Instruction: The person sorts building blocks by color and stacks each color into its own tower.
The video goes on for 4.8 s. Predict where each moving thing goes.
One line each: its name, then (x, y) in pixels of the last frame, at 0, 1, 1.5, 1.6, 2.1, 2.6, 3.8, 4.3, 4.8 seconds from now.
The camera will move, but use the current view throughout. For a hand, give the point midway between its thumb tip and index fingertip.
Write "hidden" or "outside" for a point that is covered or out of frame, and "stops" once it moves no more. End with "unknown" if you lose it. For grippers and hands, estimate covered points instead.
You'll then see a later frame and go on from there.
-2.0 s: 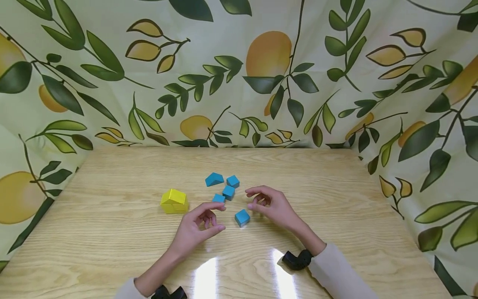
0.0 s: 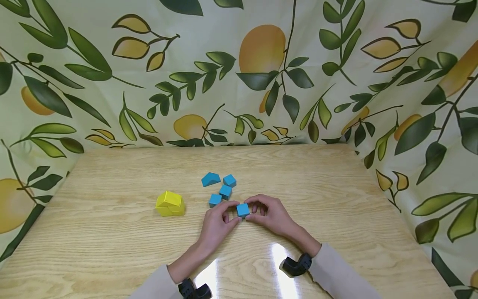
blue cube block: (230, 180) (230, 180) (230, 180) (230, 180) (229, 180) (238, 182) (256, 202) stops
right hand: (247, 213) (255, 191) (242, 179) (240, 179) (233, 181) (242, 181) (260, 203) stops

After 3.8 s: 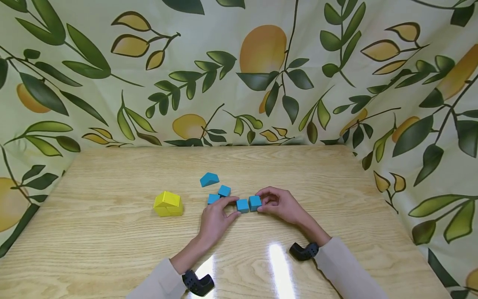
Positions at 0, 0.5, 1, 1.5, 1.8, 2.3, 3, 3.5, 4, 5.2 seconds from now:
right hand: (260, 204) (258, 206) (258, 206) (255, 206) (256, 207) (256, 207) (256, 208) (257, 196) (238, 182) (233, 187)

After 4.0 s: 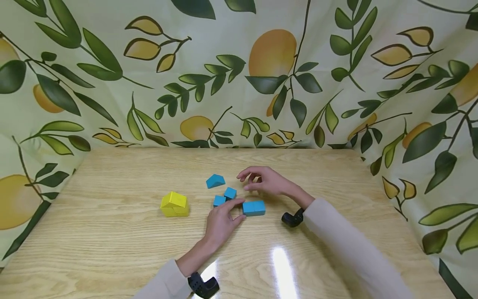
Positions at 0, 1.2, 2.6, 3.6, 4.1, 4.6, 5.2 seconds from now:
blue cube block: (230, 194) (235, 189) (252, 201) stops
right hand: (244, 184) (239, 189) (257, 202) (255, 206) (255, 206) (255, 206) (256, 202)

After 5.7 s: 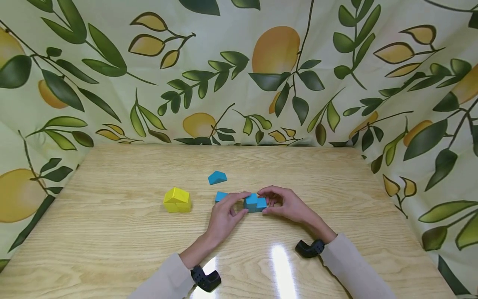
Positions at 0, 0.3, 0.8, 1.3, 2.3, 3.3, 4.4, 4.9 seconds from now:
blue cube block: (221, 197) (221, 197) (221, 197) (221, 197) (221, 197) (234, 186) (264, 192) (263, 199)
right hand: (263, 204) (263, 205) (265, 189) (239, 182) (224, 194) (239, 185) (271, 192) (269, 201)

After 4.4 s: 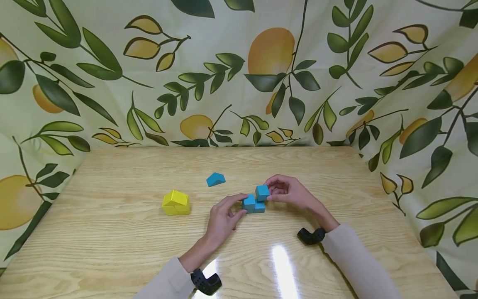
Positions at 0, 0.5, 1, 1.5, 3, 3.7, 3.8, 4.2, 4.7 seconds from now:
right hand: (269, 193) (268, 201) (267, 202) (267, 203) (232, 180) (223, 178) stops

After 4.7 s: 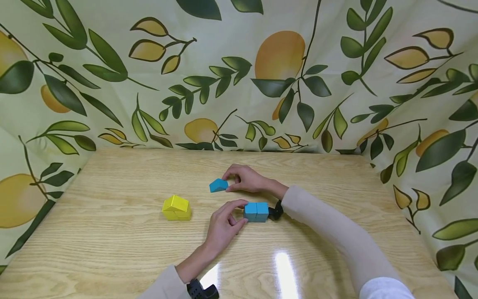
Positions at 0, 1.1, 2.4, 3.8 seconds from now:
blue triangular roof block: (218, 185) (234, 182) (259, 192) (257, 206)
right hand: (225, 187) (238, 183) (267, 194) (265, 208)

